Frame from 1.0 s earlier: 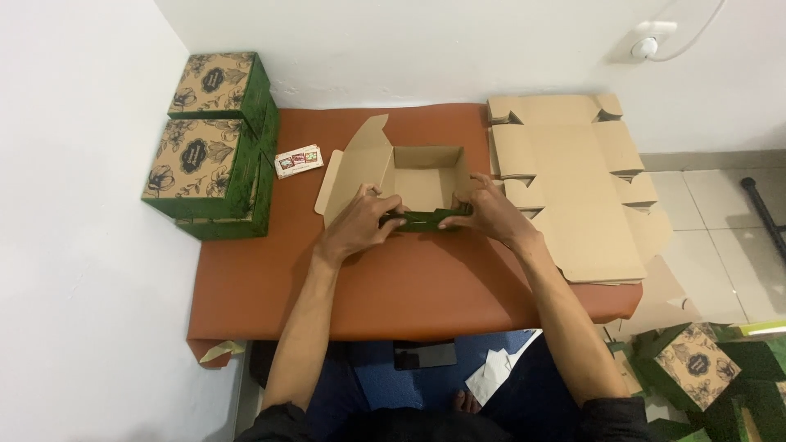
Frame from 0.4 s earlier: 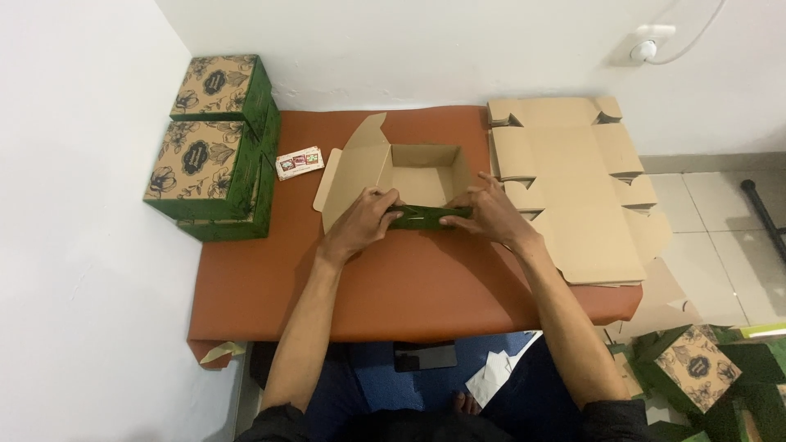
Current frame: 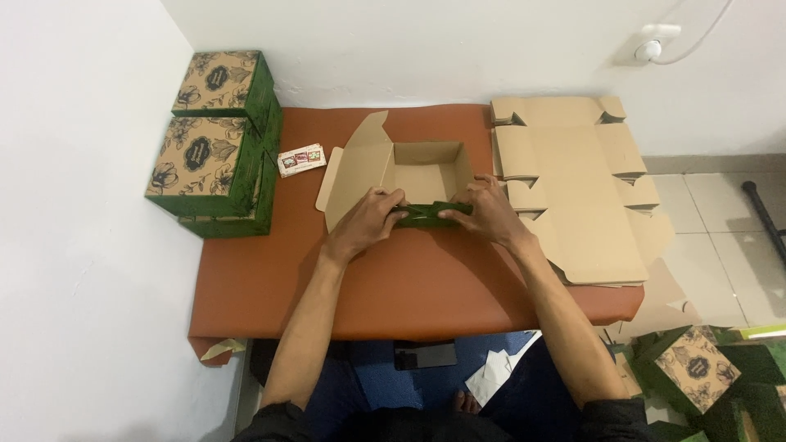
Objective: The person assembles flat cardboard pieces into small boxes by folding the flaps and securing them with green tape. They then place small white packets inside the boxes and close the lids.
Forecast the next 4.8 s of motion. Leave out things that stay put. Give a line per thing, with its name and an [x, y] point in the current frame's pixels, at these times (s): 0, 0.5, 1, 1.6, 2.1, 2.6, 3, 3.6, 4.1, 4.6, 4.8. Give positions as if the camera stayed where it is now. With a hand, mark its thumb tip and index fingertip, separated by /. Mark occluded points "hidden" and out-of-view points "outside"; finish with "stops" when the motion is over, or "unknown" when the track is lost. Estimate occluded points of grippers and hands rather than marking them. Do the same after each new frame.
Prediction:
left hand: [402, 214]/[401, 214] [404, 211]/[404, 203] [411, 215]/[410, 210] [419, 225]/[419, 209] [408, 217]/[410, 216] [406, 214]/[410, 219] [395, 208]/[404, 211] [397, 191]/[396, 195] [314, 178]/[312, 156] [315, 164]/[318, 163] [315, 165]/[319, 163]
right hand: [444, 212]/[450, 212] [442, 222]/[450, 210] [438, 223]/[445, 212] [437, 222]/[442, 213] [434, 224]/[440, 216] [454, 178]/[455, 166] [470, 175]/[472, 167] [463, 183]/[463, 178] [472, 174]/[476, 166] stops

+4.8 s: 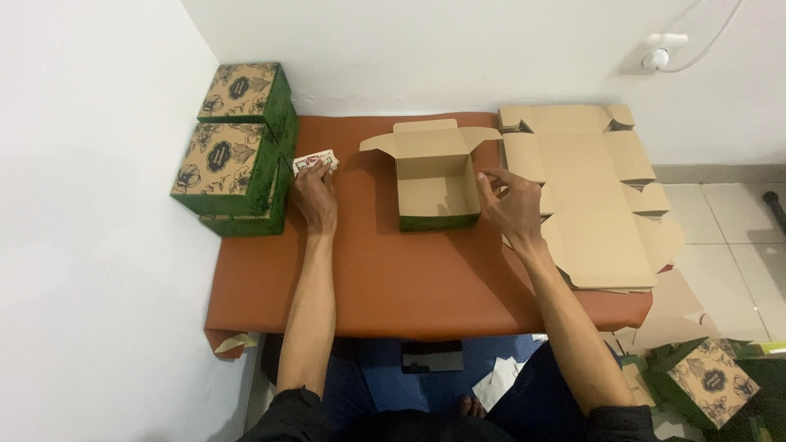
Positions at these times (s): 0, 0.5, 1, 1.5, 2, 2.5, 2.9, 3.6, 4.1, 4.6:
small white printed packet: [316, 162] [363, 149] [440, 180] [432, 202] [432, 202] [432, 202] [432, 202] [432, 202] hidden hidden
left hand: [329, 171]/[333, 168] [363, 164]/[368, 157] [415, 184]/[421, 170] [389, 173]/[388, 161] [386, 168]/[358, 141] [377, 162]/[357, 144] [385, 171]/[389, 170] [397, 191]/[400, 160] [402, 216]/[410, 174] [411, 213]/[418, 181]
right hand: [480, 176]/[482, 172] [466, 179]/[466, 169] [454, 185]/[463, 164] [469, 179]/[484, 157] [479, 186]/[496, 136] [493, 164]/[530, 126] [497, 170]/[500, 156] [476, 192]/[479, 158] [483, 210]/[468, 165] [461, 215]/[453, 185]

